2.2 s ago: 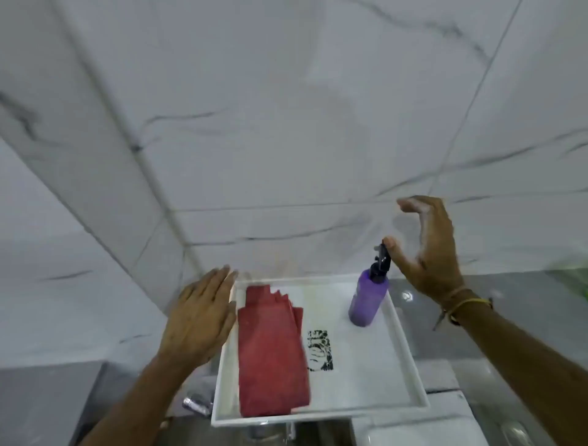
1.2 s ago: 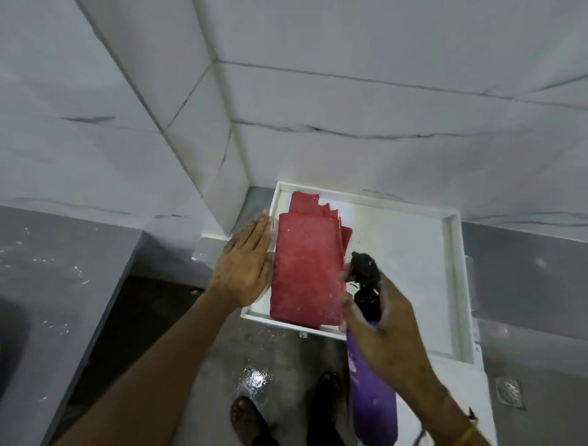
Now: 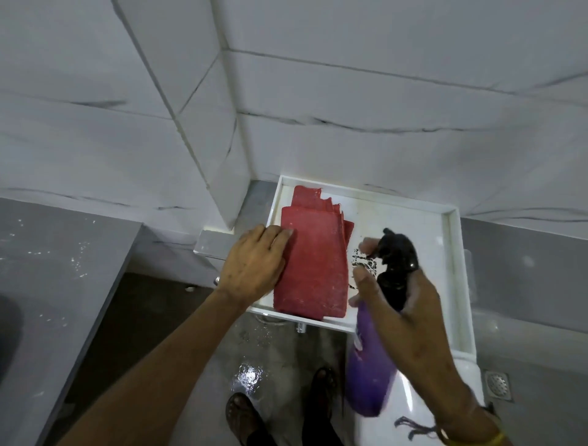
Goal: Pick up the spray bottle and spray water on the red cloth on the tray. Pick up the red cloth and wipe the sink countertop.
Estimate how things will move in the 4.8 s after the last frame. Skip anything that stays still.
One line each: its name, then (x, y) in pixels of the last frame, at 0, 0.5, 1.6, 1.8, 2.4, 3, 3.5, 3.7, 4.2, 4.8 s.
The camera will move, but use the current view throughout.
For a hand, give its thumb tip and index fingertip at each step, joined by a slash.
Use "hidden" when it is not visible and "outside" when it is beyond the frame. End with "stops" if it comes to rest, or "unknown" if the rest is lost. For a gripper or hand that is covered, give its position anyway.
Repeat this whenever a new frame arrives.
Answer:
purple spray bottle: (377, 338) (460, 209) (482, 215) (482, 215) hidden hidden hidden hidden hidden hidden
red cloth: (313, 256) (316, 255) (315, 251) (322, 259) (122, 327) (10, 249) (16, 240) outside (21, 255) (61, 235)
left hand: (279, 258)/(280, 234) (294, 240)/(281, 224) (329, 232)/(320, 218) (325, 249)/(322, 221) outside outside outside outside outside outside
right hand: (359, 265)/(361, 245) (477, 160)/(500, 145) (396, 281)/(391, 258) (347, 250)/(310, 241) (112, 295)/(119, 272) outside outside outside (2, 267)/outside (59, 246)/(21, 234)

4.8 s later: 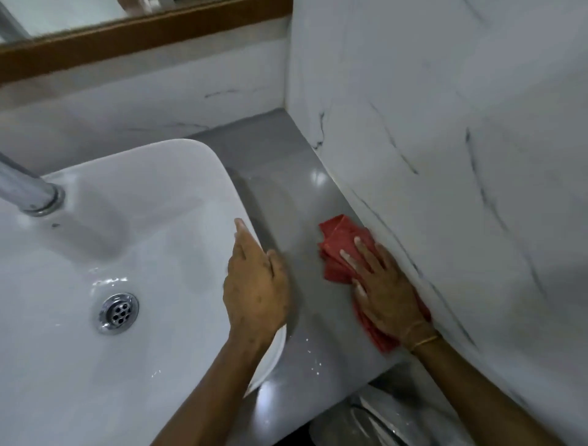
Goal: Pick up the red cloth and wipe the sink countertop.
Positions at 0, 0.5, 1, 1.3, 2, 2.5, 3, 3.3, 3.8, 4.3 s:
red cloth: (369, 280) (335, 338) (328, 334) (286, 415) (175, 441) outside outside outside outside outside
left hand: (271, 247)/(238, 215) (270, 248)/(236, 215) (269, 247)/(238, 217) (271, 323)/(235, 268) outside/(202, 411) outside outside outside outside outside
right hand: (357, 284)/(344, 251) (306, 367)/(303, 318) (292, 363)/(299, 308) (289, 402)/(296, 347) (166, 365)/(183, 309) outside outside outside outside outside

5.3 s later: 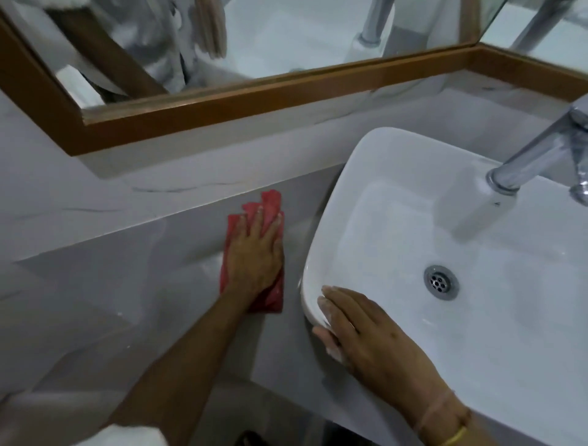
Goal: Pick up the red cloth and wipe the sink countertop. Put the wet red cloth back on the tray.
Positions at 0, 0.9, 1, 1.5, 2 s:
red cloth: (256, 255) (267, 301) (266, 300) (258, 301) outside
left hand: (277, 237)/(276, 211) (263, 283)/(238, 258) (260, 284)/(227, 268) (263, 281)/(255, 276) (334, 443)/(332, 435)
right hand: (319, 323)/(324, 298) (300, 406)/(293, 374) (273, 422)/(280, 365) (267, 340)/(276, 341) outside

